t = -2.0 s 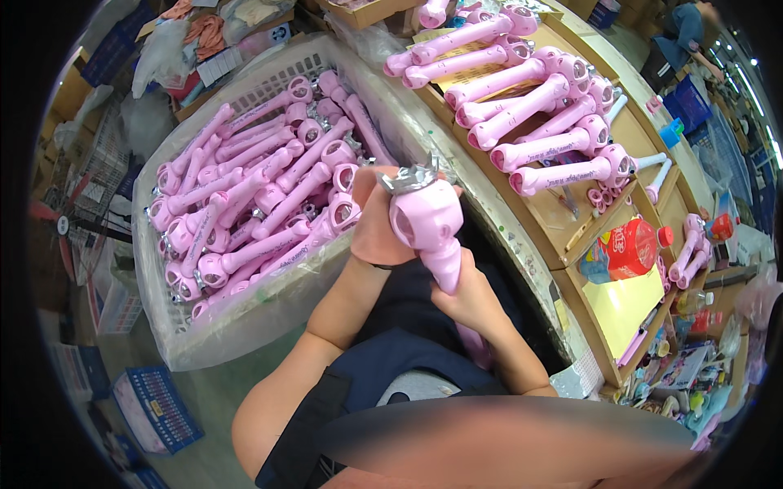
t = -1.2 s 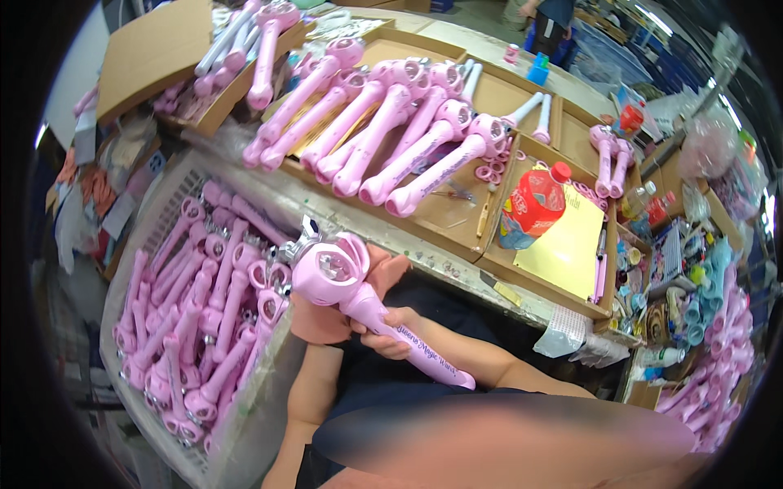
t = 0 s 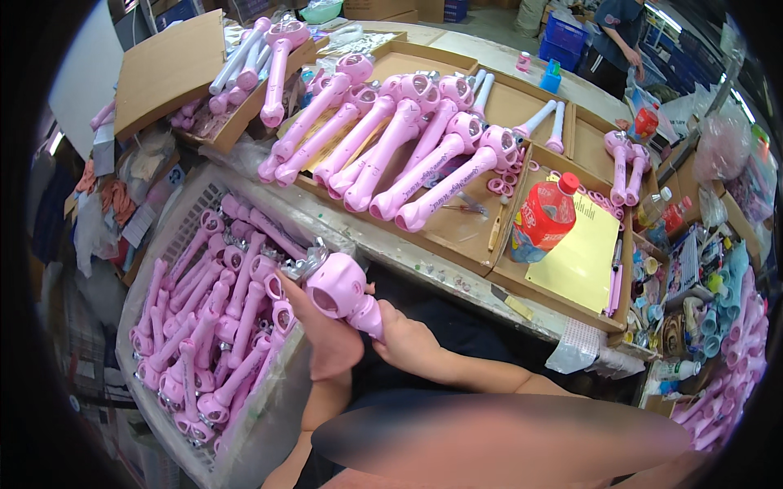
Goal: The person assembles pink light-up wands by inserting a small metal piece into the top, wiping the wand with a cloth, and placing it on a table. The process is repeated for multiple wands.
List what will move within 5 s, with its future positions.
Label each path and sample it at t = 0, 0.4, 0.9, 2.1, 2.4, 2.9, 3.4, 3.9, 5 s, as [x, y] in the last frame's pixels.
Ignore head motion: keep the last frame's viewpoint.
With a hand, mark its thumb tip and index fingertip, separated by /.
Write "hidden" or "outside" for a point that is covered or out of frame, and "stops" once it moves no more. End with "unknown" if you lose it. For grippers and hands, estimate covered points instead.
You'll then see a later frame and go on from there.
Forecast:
pink wand with silver crown: [362, 313] [358, 306] [360, 310] [386, 334] [376, 319] [373, 314] [371, 308] [374, 309] [344, 301]
salmon wiping cloth: [325, 333] [319, 331] [301, 319] [313, 334] [320, 331] [304, 319] [318, 326] [325, 328] [331, 333]
left hand: [284, 276]/[322, 259] [315, 287]/[337, 277] [291, 270]/[311, 262] [341, 297]/[341, 271] [349, 302]/[318, 278] [360, 294]/[332, 267] [333, 279]/[348, 258] [372, 297]/[359, 265] [350, 315]/[362, 286]
right hand: [374, 340]/[380, 311] [374, 328]/[380, 306] [375, 338]/[377, 305] [402, 312]/[369, 348] [386, 325]/[375, 327] [387, 306]/[368, 330] [371, 327]/[370, 307] [377, 331]/[368, 311] [382, 248]/[379, 225]

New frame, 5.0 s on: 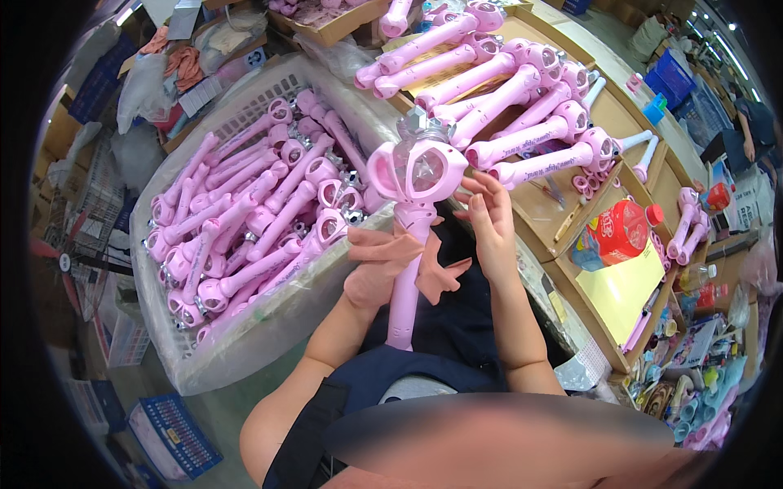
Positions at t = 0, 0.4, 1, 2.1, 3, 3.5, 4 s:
pink wand with silver crown: [412, 232] [407, 230] [397, 216] [395, 224] [374, 225] [401, 233] [411, 234]
salmon wiping cloth: [385, 260] [380, 261] [360, 238] [383, 249] [340, 230] [362, 231] [375, 234]
thin metal pick tool: [549, 189] [549, 189] [549, 189] [549, 189] [503, 208] [473, 220] [453, 220]
left hand: [416, 249]/[434, 224] [431, 259]/[427, 256] [399, 209]/[414, 216] [409, 224]/[421, 234] [351, 180]/[382, 171] [389, 189]/[416, 188] [414, 205]/[419, 229]
right hand: [472, 194]/[472, 171] [441, 204]/[455, 177] [401, 329]/[404, 297] [399, 331]/[400, 303] [547, 196]/[548, 193] [494, 242]/[484, 221] [475, 240]/[469, 227]

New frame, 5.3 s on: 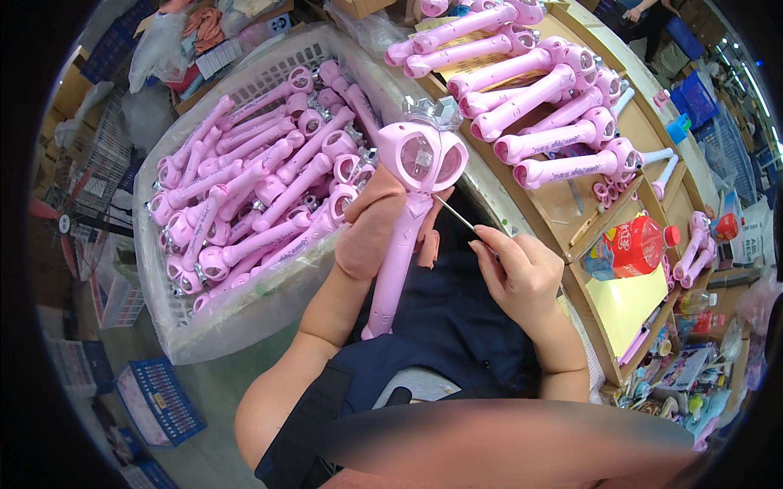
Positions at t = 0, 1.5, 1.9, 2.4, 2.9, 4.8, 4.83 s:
pink wand with silver crown: [409, 220] [400, 213] [410, 218] [412, 220] [400, 213] [389, 203] [391, 204]
salmon wiping cloth: [371, 224] [364, 223] [370, 227] [372, 246] [364, 219] stops
thin metal pick tool: [459, 216] [454, 222] [459, 224] [464, 235] [471, 225] [558, 212] [557, 214]
left hand: [421, 203]/[436, 183] [378, 167]/[423, 181] [431, 219]/[431, 217] [417, 235]/[416, 198] [412, 202]/[427, 188] [390, 193]/[416, 184] [374, 178]/[410, 176]
right hand: [477, 246]/[483, 230] [469, 248]/[472, 234] [467, 246]/[471, 229] [469, 248]/[468, 242] [481, 249]/[484, 242] [550, 237]/[557, 231] [561, 232]/[567, 228]

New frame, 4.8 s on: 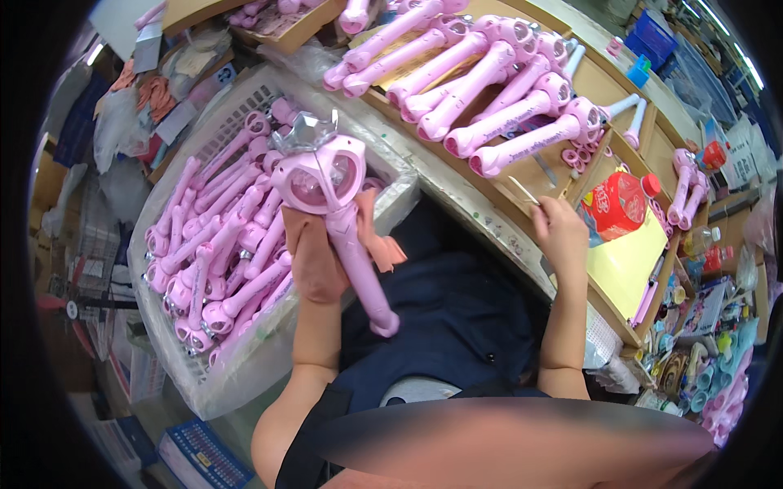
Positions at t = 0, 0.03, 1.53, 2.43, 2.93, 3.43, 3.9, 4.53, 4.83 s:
pink wand with silver crown: [344, 230] [344, 232] [380, 218] [389, 214] [392, 215] [380, 219] [392, 219] [386, 230] [390, 235]
salmon wiping cloth: [318, 253] [318, 253] [362, 252] [354, 240] [374, 252] [341, 237] [360, 247] stops
left hand: [341, 221]/[365, 206] [321, 211]/[356, 200] [426, 247]/[423, 229] [383, 199]/[415, 200] [427, 229]/[416, 243] [350, 178]/[400, 184] [402, 228]/[415, 226] [366, 182]/[384, 164] [425, 218]/[384, 175]
right hand: [526, 218]/[531, 211] [537, 209]/[543, 204] [405, 286]/[428, 224] [403, 322]/[405, 300] [402, 322]/[404, 296] [405, 325]/[408, 302] [404, 324]/[409, 299] [405, 193]/[419, 149] [406, 196]/[423, 154]

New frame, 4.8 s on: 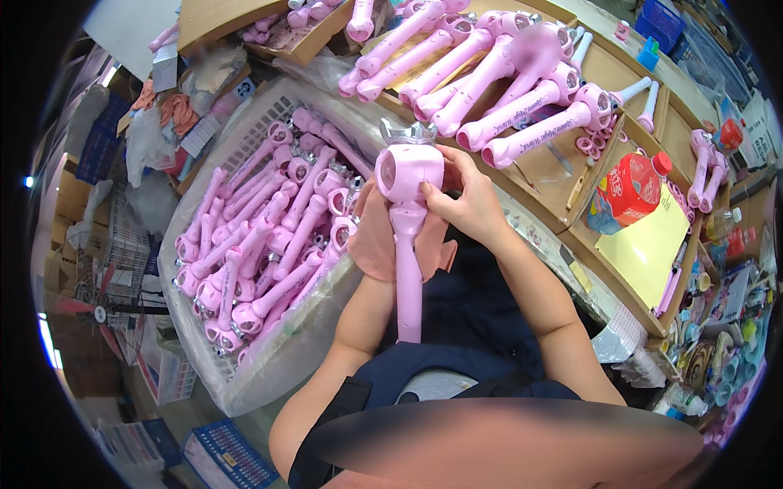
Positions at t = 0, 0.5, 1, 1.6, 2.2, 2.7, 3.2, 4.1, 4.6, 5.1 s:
pink wand with silver crown: [407, 229] [411, 230] [401, 239] [411, 238] [386, 209] [404, 202] [392, 216] [385, 227] [404, 221] [419, 230]
salmon wiping cloth: [377, 238] [374, 246] [377, 270] [381, 272] [339, 223] [384, 241] [339, 230] [345, 241] [367, 243] [383, 266]
thin metal pick tool: [526, 178] [526, 178] [526, 178] [526, 178] [526, 178] [526, 178] [526, 178] [537, 189] [414, 214] [456, 243]
left hand: [440, 211]/[398, 172] [428, 209]/[428, 194] [414, 260]/[419, 251] [418, 260]/[420, 226] [336, 169]/[394, 185] [412, 211]/[428, 221] [330, 186]/[409, 183] [351, 184]/[400, 200] [408, 194]/[424, 215] [414, 239]/[414, 222]
right hand: [421, 191]/[437, 151] [443, 177]/[442, 144] [445, 202]/[453, 164] [453, 180]/[451, 152] [418, 312]/[422, 285] [420, 304]/[427, 279] [415, 323]/[421, 293] [555, 201]/[558, 197] [458, 230]/[462, 212] [472, 258]/[479, 253]

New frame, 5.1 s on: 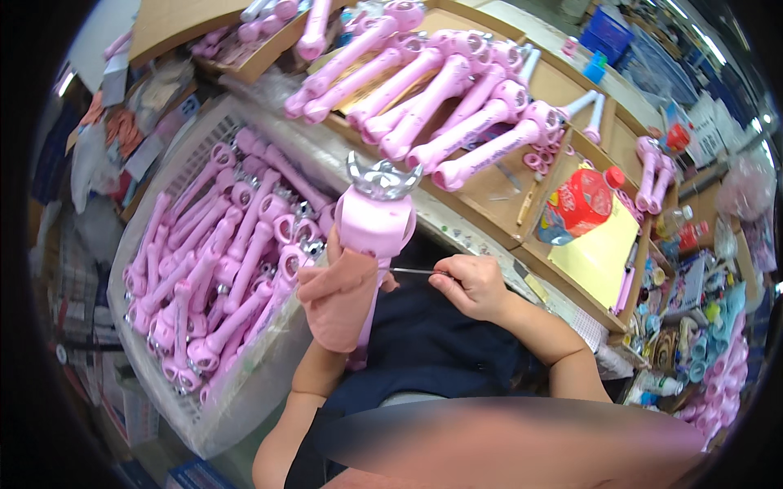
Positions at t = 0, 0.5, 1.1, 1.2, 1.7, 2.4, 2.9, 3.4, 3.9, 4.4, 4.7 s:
pink wand with silver crown: [372, 257] [418, 292] [348, 255] [361, 255] [373, 254] [368, 235] [356, 247] [368, 239] [362, 250] [369, 245] [368, 247]
salmon wiping cloth: [339, 296] [352, 312] [313, 278] [324, 280] [335, 283] [343, 271] [318, 269] [355, 282] [328, 277] [354, 288] [349, 287]
thin metal pick tool: [417, 271] [452, 330] [495, 187] stops
left hand: [368, 266]/[366, 248] [410, 291]/[398, 255] [310, 212]/[362, 225] [326, 218]/[359, 221] [354, 251]/[323, 215] [364, 232]/[380, 236] [272, 229]/[375, 211] [381, 252]/[398, 255] [360, 235]/[388, 230] [385, 263]/[400, 256] [365, 244]/[401, 244]
right hand: [429, 282]/[436, 276] [431, 312]/[449, 334] [451, 234]/[457, 230] [393, 274]/[386, 276] [378, 265]/[369, 259] [373, 315]/[385, 283] [375, 327]/[383, 298] [379, 320]/[384, 280] [378, 330]/[384, 298] [380, 326]/[383, 270] [381, 329]/[384, 290]

